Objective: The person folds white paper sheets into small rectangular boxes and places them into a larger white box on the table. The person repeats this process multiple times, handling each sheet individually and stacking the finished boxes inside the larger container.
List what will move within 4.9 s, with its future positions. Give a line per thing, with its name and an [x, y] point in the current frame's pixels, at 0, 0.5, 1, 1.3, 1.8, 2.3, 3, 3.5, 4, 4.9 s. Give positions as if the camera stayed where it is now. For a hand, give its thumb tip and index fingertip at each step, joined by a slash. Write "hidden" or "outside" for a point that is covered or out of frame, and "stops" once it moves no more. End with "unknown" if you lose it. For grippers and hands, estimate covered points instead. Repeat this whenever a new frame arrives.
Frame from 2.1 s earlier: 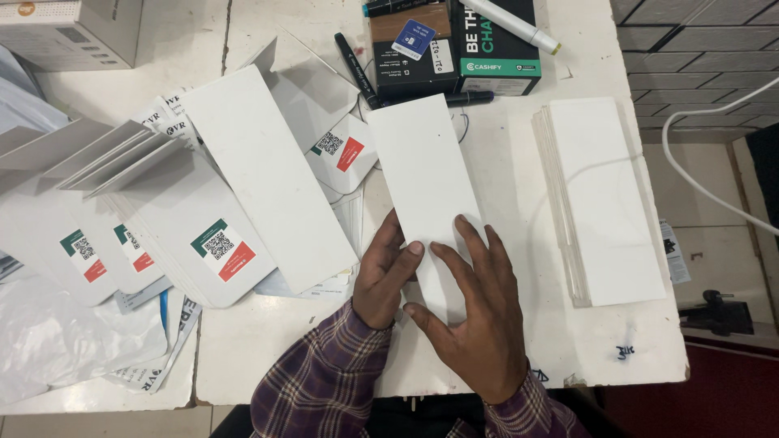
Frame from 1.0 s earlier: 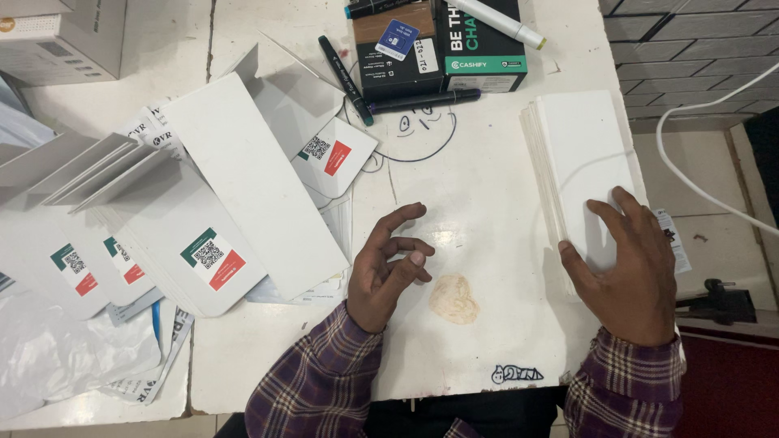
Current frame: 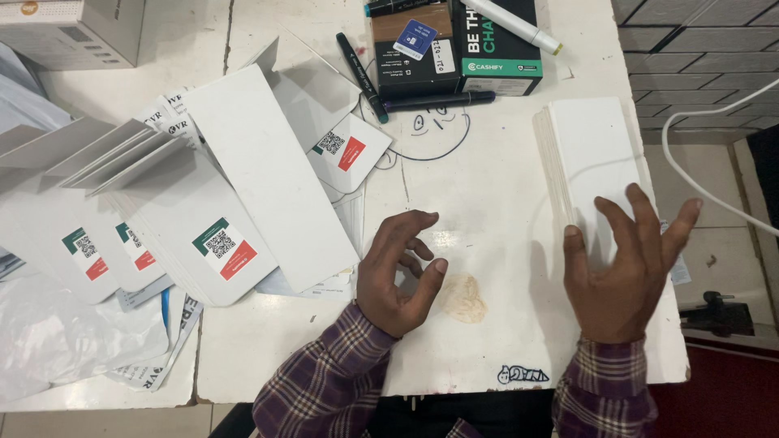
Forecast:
long white sheet: [270, 178] [270, 178] [275, 174] [282, 172] [298, 186] [321, 163] [336, 130] [362, 151] [380, 151] [630, 195]
left hand: [440, 260]/[430, 218] [446, 315]/[429, 295] [437, 290]/[435, 278] [421, 273]/[420, 266] [422, 272]/[420, 262] [420, 266]/[414, 250] [382, 234]/[342, 199] [394, 242]/[329, 194] [417, 260]/[372, 193] [454, 266]/[450, 230]
right hand: [565, 229]/[593, 207] [346, 245]/[358, 213] [340, 248]/[349, 218] [361, 233]/[361, 217] [387, 207]/[379, 201] [429, 185]/[417, 175] [441, 182]/[435, 174] [386, 226]/[421, 162] [397, 241]/[411, 189] [598, 262]/[620, 241]

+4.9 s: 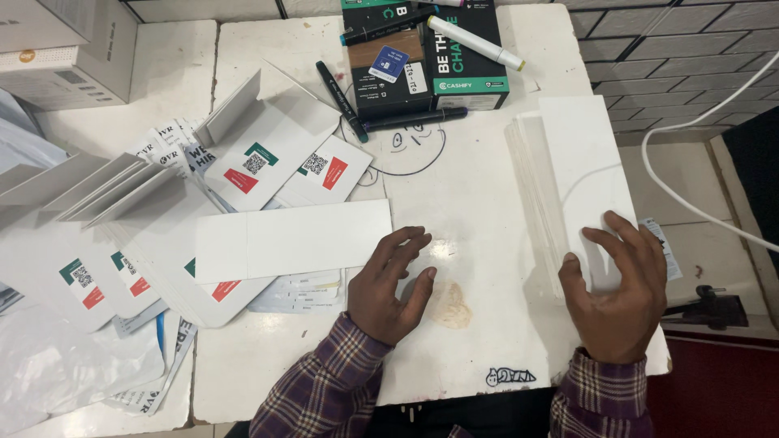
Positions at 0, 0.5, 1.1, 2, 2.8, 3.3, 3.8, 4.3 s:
long white sheet: [590, 195] [574, 202] [571, 203] stops
long white sheet: [295, 241] [295, 241] [295, 241] [290, 242] [301, 197] [269, 193] [321, 146] [324, 167]
left hand: [432, 272]/[426, 238] [431, 271]/[427, 239] [431, 271]/[427, 239] [393, 257]/[382, 228] [372, 270]/[337, 251] [355, 255]/[301, 209] [345, 245]/[293, 211] [352, 252]/[325, 224]
right hand: [571, 260]/[588, 238] [557, 262]/[576, 238] [555, 258]/[575, 234] [374, 246]/[355, 198] [373, 252]/[392, 203] [375, 264]/[369, 225] [413, 223]/[395, 211] [401, 216]/[412, 191]

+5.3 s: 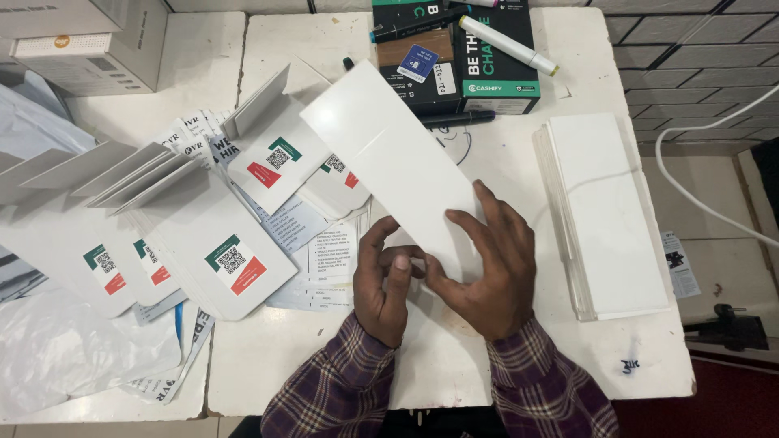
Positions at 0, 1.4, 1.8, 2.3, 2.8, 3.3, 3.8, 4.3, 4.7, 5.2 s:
long white sheet: [399, 173] [604, 213] stops
folded white card with QR sticker: [275, 141] [275, 141] [275, 141] [275, 141] [275, 141] [275, 141] [275, 141] [275, 141] [297, 120] [313, 114]
left hand: [400, 256]/[393, 218] [430, 259]/[418, 225] [433, 261]/[419, 225] [428, 255]/[411, 223] [429, 251]/[410, 220] [394, 244]/[371, 211] [389, 239]/[373, 211] [355, 166]/[330, 132] [349, 148]/[292, 116] [338, 143]/[269, 106]
right hand: [430, 259]/[455, 214] [573, 241]/[643, 208] [570, 225]/[630, 193] [567, 225]/[628, 192] [515, 238]/[558, 192] [385, 219]/[386, 200] [387, 214]/[387, 203] [393, 205]/[392, 202] [395, 201]/[393, 201] [402, 195]/[401, 191]

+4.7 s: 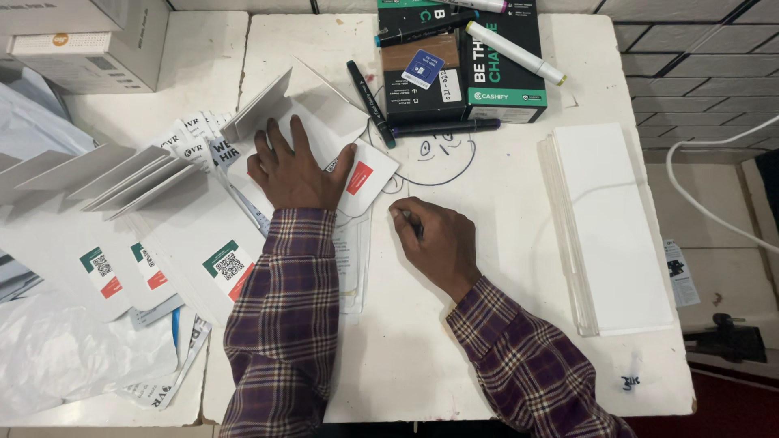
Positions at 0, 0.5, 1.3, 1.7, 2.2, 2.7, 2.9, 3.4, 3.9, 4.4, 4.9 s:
folded white card with QR sticker: [296, 134] [314, 134] [367, 166] [417, 212] [441, 218] [471, 236] [471, 235] [479, 234] [486, 227] [503, 225] [506, 223]
left hand: [349, 155]/[292, 122] [338, 151]/[268, 112] [345, 141]/[329, 149] [395, 173]/[390, 167] [415, 196]/[408, 175] [442, 231]/[431, 200] [438, 228]/[438, 192] [455, 240]/[443, 181] [403, 188]/[382, 149] [395, 182]/[373, 148] [401, 184]/[386, 145]
right hand: [395, 212]/[393, 212] [403, 207]/[401, 202] [421, 196]/[433, 166] [485, 176]/[484, 157] [512, 160]/[533, 133] [468, 195]/[466, 178] [446, 210]/[443, 201] [474, 204]/[454, 188] [475, 194]/[451, 180] [496, 192]/[475, 180] [496, 190]/[475, 178]

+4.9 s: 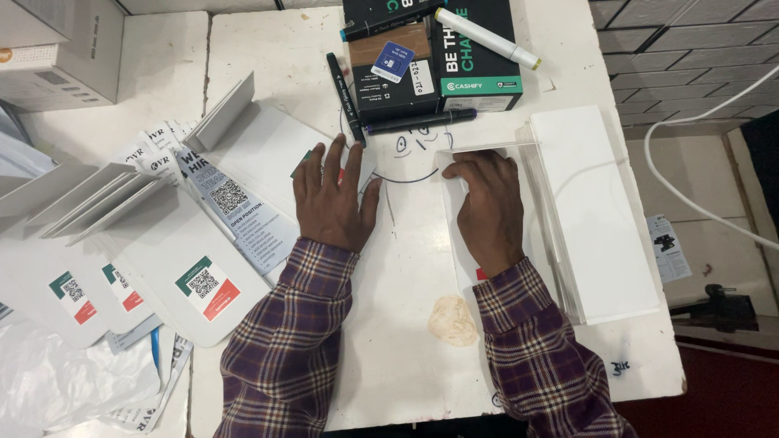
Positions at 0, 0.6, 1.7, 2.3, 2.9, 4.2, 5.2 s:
folded white card with QR sticker: [278, 151] [278, 151] [267, 153] [265, 153] [374, 176] [449, 237] [466, 234]
left hand: [376, 184]/[356, 145] [459, 224]/[412, 145] [379, 186]/[353, 151] [365, 169]/[341, 150] [433, 254]/[431, 223] [401, 208]/[380, 141] [449, 229]/[423, 160]
right hand: [474, 184]/[451, 174] [493, 169]/[543, 113] [406, 208]/[401, 187] [408, 198]/[401, 179] [474, 182]/[404, 182] [488, 177]/[481, 170] [540, 159]/[552, 154]

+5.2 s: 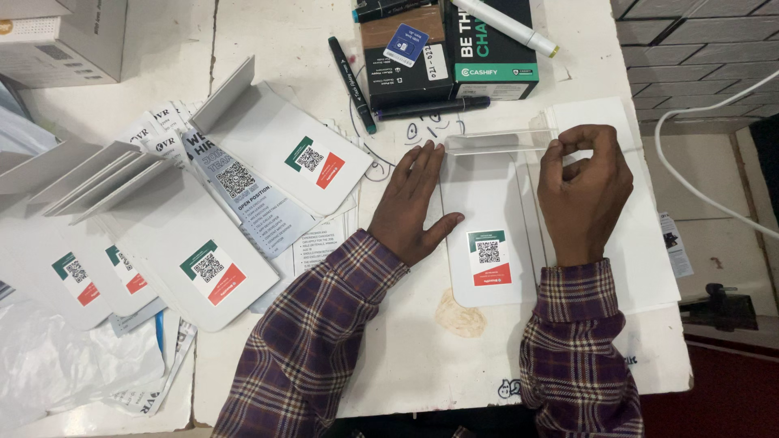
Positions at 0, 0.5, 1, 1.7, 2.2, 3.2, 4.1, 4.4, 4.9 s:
folded white card with QR sticker: [484, 219] [487, 219] [493, 215] [499, 207] [500, 217] [502, 216] [502, 213] [500, 213] [510, 216]
left hand: [460, 217]/[437, 145] [458, 272]/[447, 176] [462, 282]/[457, 176] [481, 250]/[464, 171] [473, 222]/[445, 154] [480, 187]/[460, 123] [464, 182]/[457, 123] [458, 179]/[453, 119] [439, 156]/[425, 130]
right hand: [558, 147]/[570, 142] [565, 149]/[557, 124] [559, 158]/[553, 127] [524, 155]/[536, 108] [494, 159]/[517, 129] [487, 157]/[554, 98] [515, 159]/[551, 93] [527, 161]/[547, 115] [466, 179]/[465, 164]

